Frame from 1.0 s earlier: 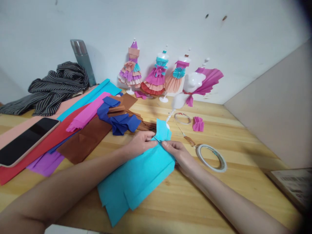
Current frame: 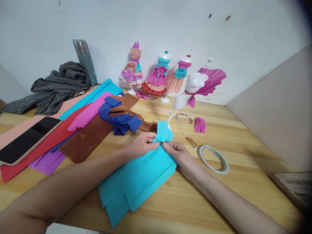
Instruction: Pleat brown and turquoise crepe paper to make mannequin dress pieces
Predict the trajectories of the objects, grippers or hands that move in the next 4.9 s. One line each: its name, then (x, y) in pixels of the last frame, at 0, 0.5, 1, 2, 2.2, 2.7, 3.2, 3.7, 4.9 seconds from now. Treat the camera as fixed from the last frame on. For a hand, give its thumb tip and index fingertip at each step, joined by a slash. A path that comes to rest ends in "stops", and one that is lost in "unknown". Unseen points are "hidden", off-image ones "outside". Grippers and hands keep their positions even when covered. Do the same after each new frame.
large turquoise crepe paper sheet: (139, 178) (139, 179) (139, 179) (136, 180) (135, 181) (106, 140) (96, 133) (86, 125) (86, 125)
turquoise crepe paper strip: (164, 131) (164, 131) (164, 131) (164, 132) (164, 132) (161, 139) (161, 139) (163, 139) (168, 171)
blue thread snips: (162, 143) (163, 143) (163, 143) (166, 146) (170, 148) (191, 149) (186, 167) (188, 160) (183, 159)
left hand: (163, 147)/(161, 147) (161, 147)/(163, 146) (161, 146)/(165, 141) (160, 150)/(164, 147) (161, 150)/(162, 148) (128, 111)/(130, 109) unknown
right hand: (161, 143)/(165, 154) (162, 142)/(169, 154) (164, 143)/(171, 155) (166, 145)/(172, 157) (174, 148)/(173, 161) (187, 145)/(175, 154) (176, 166)/(169, 168) (176, 159)/(180, 159) (172, 156)/(169, 156)

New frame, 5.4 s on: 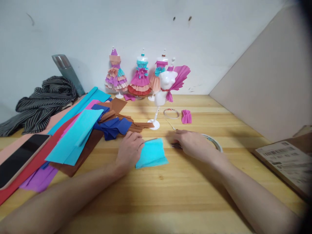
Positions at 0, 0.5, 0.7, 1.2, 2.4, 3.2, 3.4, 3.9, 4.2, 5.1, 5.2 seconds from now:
turquoise crepe paper strip: (152, 153) (153, 156) (152, 156) (153, 150) (138, 144) (142, 160) (142, 155) (146, 153) (148, 152) (149, 150) (149, 150)
blue thread snips: (176, 144) (189, 149) stops
right hand: (178, 141)/(174, 145) (159, 147)/(154, 145) (159, 146)/(157, 149) (160, 140)/(160, 143) (158, 146)/(153, 144) (161, 170)/(155, 172) (164, 175)/(155, 175) (160, 173)/(155, 167) (155, 148)/(158, 159) (156, 151)/(157, 152) (156, 151)/(155, 150)

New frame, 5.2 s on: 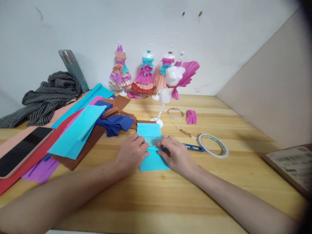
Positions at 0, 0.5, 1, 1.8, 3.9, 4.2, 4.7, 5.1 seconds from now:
turquoise crepe paper strip: (152, 148) (153, 149) (153, 149) (154, 139) (133, 134) (139, 136) (142, 139) (144, 137)
left hand: (149, 151)/(147, 149) (150, 152)/(148, 151) (148, 148)/(146, 152) (144, 143)/(144, 147) (116, 96)/(116, 102) (132, 98)/(130, 102) unknown
right hand: (158, 149)/(157, 148) (158, 148)/(159, 153) (159, 148)/(158, 150) (162, 146)/(161, 147) (161, 161)/(162, 167) (154, 179)/(157, 178) (158, 165)/(153, 167) (155, 162)/(155, 168)

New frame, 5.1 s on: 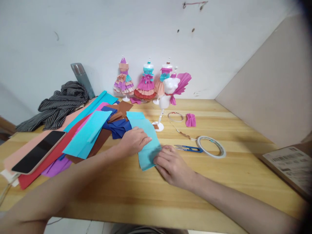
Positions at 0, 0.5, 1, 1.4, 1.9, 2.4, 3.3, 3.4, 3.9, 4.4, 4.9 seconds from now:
left hand: (151, 140)/(145, 144) (145, 134)/(150, 129) (152, 170)/(150, 172) (150, 168)/(150, 171) (150, 162)/(148, 160) (150, 161)/(149, 159) (151, 158)/(151, 157) (150, 158)/(151, 157) (152, 163)/(150, 163) (152, 165)/(152, 161) (146, 163)/(146, 163)
right hand: (157, 161)/(157, 167) (158, 171)/(152, 166) (161, 165)/(157, 166) (162, 156)/(153, 156) (163, 158)/(160, 160) (163, 154)/(164, 158) (166, 153)/(163, 146) (166, 154)/(164, 147) (168, 154)/(165, 148) (164, 162)/(164, 161) (164, 171)/(157, 162)

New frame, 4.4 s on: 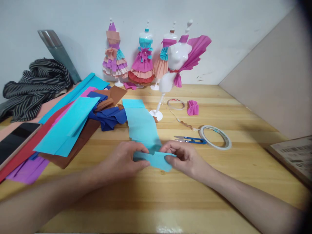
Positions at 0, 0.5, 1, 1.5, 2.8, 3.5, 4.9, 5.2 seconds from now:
turquoise crepe paper strip: (143, 131) (142, 135) (142, 131) (142, 139) (138, 126) (141, 133) (147, 160) (153, 151)
left hand: (147, 162)/(148, 157) (140, 160)/(141, 159) (137, 152)/(137, 159) (132, 120)/(133, 118) unknown
right hand: (162, 158)/(162, 157) (162, 168)/(153, 158) (163, 162)/(165, 169) (165, 172)/(164, 179) (163, 169)/(165, 178) (165, 167)/(162, 174) (172, 137)/(169, 129) (177, 113)/(172, 114)

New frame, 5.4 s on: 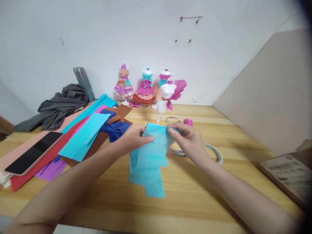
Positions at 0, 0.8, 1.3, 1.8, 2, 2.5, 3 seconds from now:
turquoise crepe paper strip: (150, 158) (145, 153) (158, 111) (141, 137) (142, 143) (142, 141) (143, 140)
left hand: (156, 140)/(153, 141) (141, 131)/(139, 132) (141, 93)/(145, 96) (133, 124)/(130, 129) (135, 127)/(134, 131) (146, 170)/(145, 170) (146, 172)/(144, 173)
right hand: (169, 128)/(167, 132) (182, 136)/(178, 140) (182, 144)/(179, 144) (153, 168)/(153, 172) (153, 178)/(150, 176) (159, 168)/(152, 168) (158, 166)/(156, 169)

